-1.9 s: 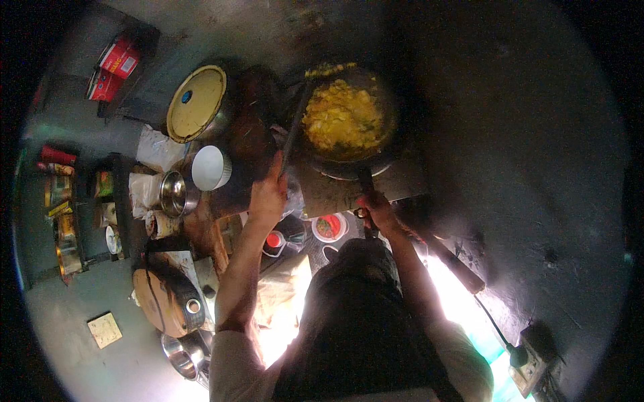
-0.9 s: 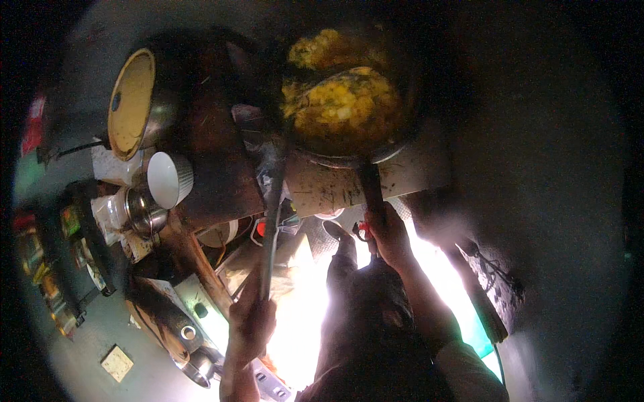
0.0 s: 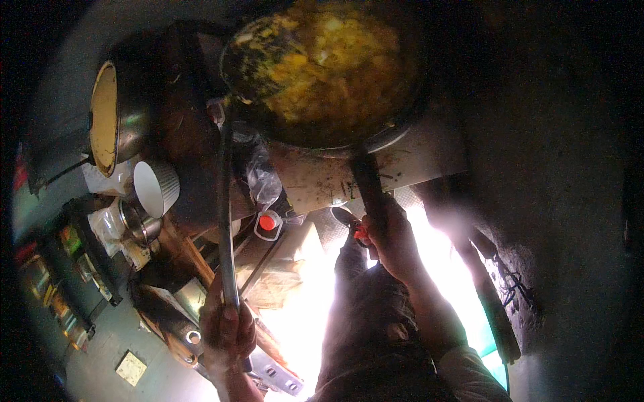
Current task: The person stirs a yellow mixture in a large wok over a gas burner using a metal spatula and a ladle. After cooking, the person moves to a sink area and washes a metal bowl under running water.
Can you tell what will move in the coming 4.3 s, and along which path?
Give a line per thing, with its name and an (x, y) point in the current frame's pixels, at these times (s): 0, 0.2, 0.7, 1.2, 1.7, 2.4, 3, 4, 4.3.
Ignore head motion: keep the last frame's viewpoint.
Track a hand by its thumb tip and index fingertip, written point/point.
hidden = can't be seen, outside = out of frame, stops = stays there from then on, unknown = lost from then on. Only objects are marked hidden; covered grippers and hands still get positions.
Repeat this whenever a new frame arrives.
long metal spatula: (225, 161) (260, 169) (264, 127) (325, 105) (267, 85) (239, 110) (224, 150) (293, 205) (271, 129)
large black wok: (327, 72) (331, 67) (321, 65) (319, 60) (308, 64) (302, 62) (305, 65) (322, 65) (326, 61)
left hand: (246, 297)/(240, 274) (246, 289)/(243, 271) (279, 250)/(270, 214) (317, 199)/(299, 158) (227, 180)/(232, 131) (186, 199)/(196, 154) (259, 213)/(236, 195) (290, 280)/(275, 250) (285, 222)/(271, 189)
right hand: (367, 220)/(370, 217) (366, 219)/(368, 219) (365, 209)/(367, 212) (366, 203)/(366, 204) (369, 196)/(370, 199) (364, 194)/(364, 193) (364, 191)/(361, 197) (360, 191)/(360, 187) (365, 190)/(362, 186)

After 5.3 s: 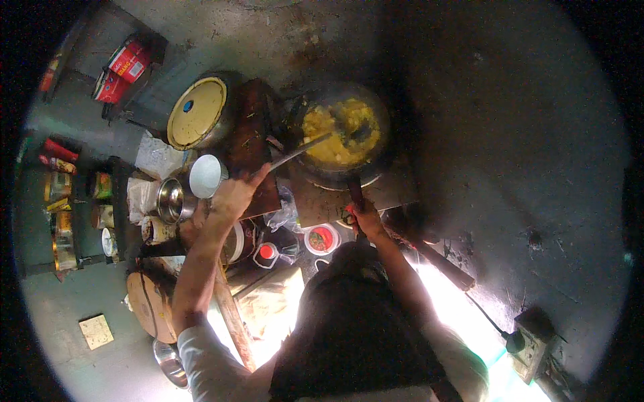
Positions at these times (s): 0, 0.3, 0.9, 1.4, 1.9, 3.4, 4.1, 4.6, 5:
long metal spatula: (304, 149) (305, 156) (315, 167) (310, 182) (333, 161) hidden hidden hidden hidden
left hand: (250, 192)/(270, 165) (311, 198)/(298, 175) (294, 220)/(294, 193) (296, 240)/(293, 215) (343, 213)/(332, 194) (383, 384)/(389, 381) (353, 391)/(357, 388) outside outside
right hand: (352, 204)/(349, 208) (350, 203)/(347, 210) (348, 204)/(348, 207) (349, 205)/(349, 210) (383, 224)/(386, 215) (256, 370)/(255, 367) (190, 396)/(184, 394) outside outside

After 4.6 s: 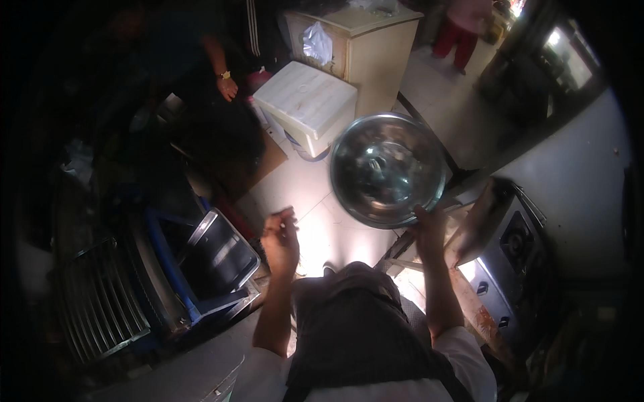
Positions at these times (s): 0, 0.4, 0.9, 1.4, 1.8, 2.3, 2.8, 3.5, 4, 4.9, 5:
large steel bowl: (388, 171) (290, 131) (257, 102) (241, 83) (265, 73) (274, 61) (286, 54) (279, 50) (209, 47) (141, 82) (143, 82)
left hand: (292, 219)/(297, 214) (282, 128)/(273, 112) (269, 98)/(271, 82) (244, 85)/(243, 82) (266, 70)/(265, 68) (279, 56)/(278, 53) (271, 36)/(270, 39) (214, 99)/(213, 101) (175, 85)/(175, 84) (129, 81)/(130, 79) (131, 78)/(131, 77)
right hand: (424, 210)/(427, 202) (324, 154)/(326, 150) (292, 104)/(291, 100) (272, 83)/(271, 81) (289, 71)/(290, 70) (293, 62)/(293, 61) (299, 57)/(301, 55) (287, 51)/(291, 51) (221, 40)/(223, 38) (154, 73)/(154, 73) (152, 75)/(152, 75)

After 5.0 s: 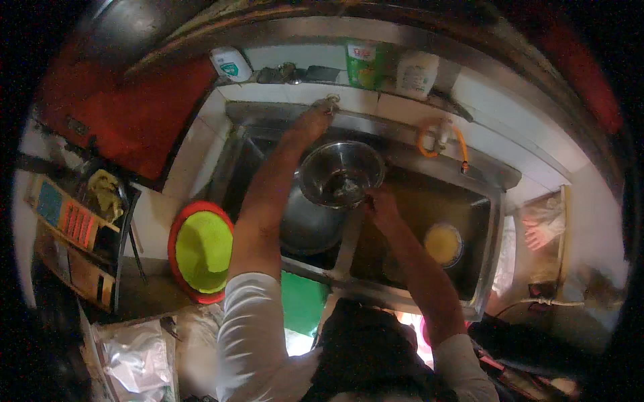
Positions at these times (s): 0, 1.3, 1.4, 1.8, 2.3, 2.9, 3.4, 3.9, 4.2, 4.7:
large steel bowl: (341, 175) (376, 196) (382, 195) (415, 214) (415, 220) (430, 233) (429, 239) (428, 245) (433, 247) (439, 257)
left hand: (327, 124)/(329, 115) (374, 175)/(383, 169) (393, 190)/(402, 184) (408, 201)/(417, 198) (422, 216)/(437, 205) (414, 259)/(425, 261) (421, 254)/(436, 254) (424, 248)/(436, 252) (425, 261)/(437, 261) (441, 255)/(455, 255)
right hand: (369, 194)/(369, 189) (401, 220)/(403, 215) (405, 225)/(408, 219) (434, 247)/(438, 239) (437, 254)/(443, 247) (447, 272)/(453, 265) (442, 277)/(448, 272) (434, 278)/(440, 273) (432, 280)/(437, 275) (442, 293)/(451, 286)

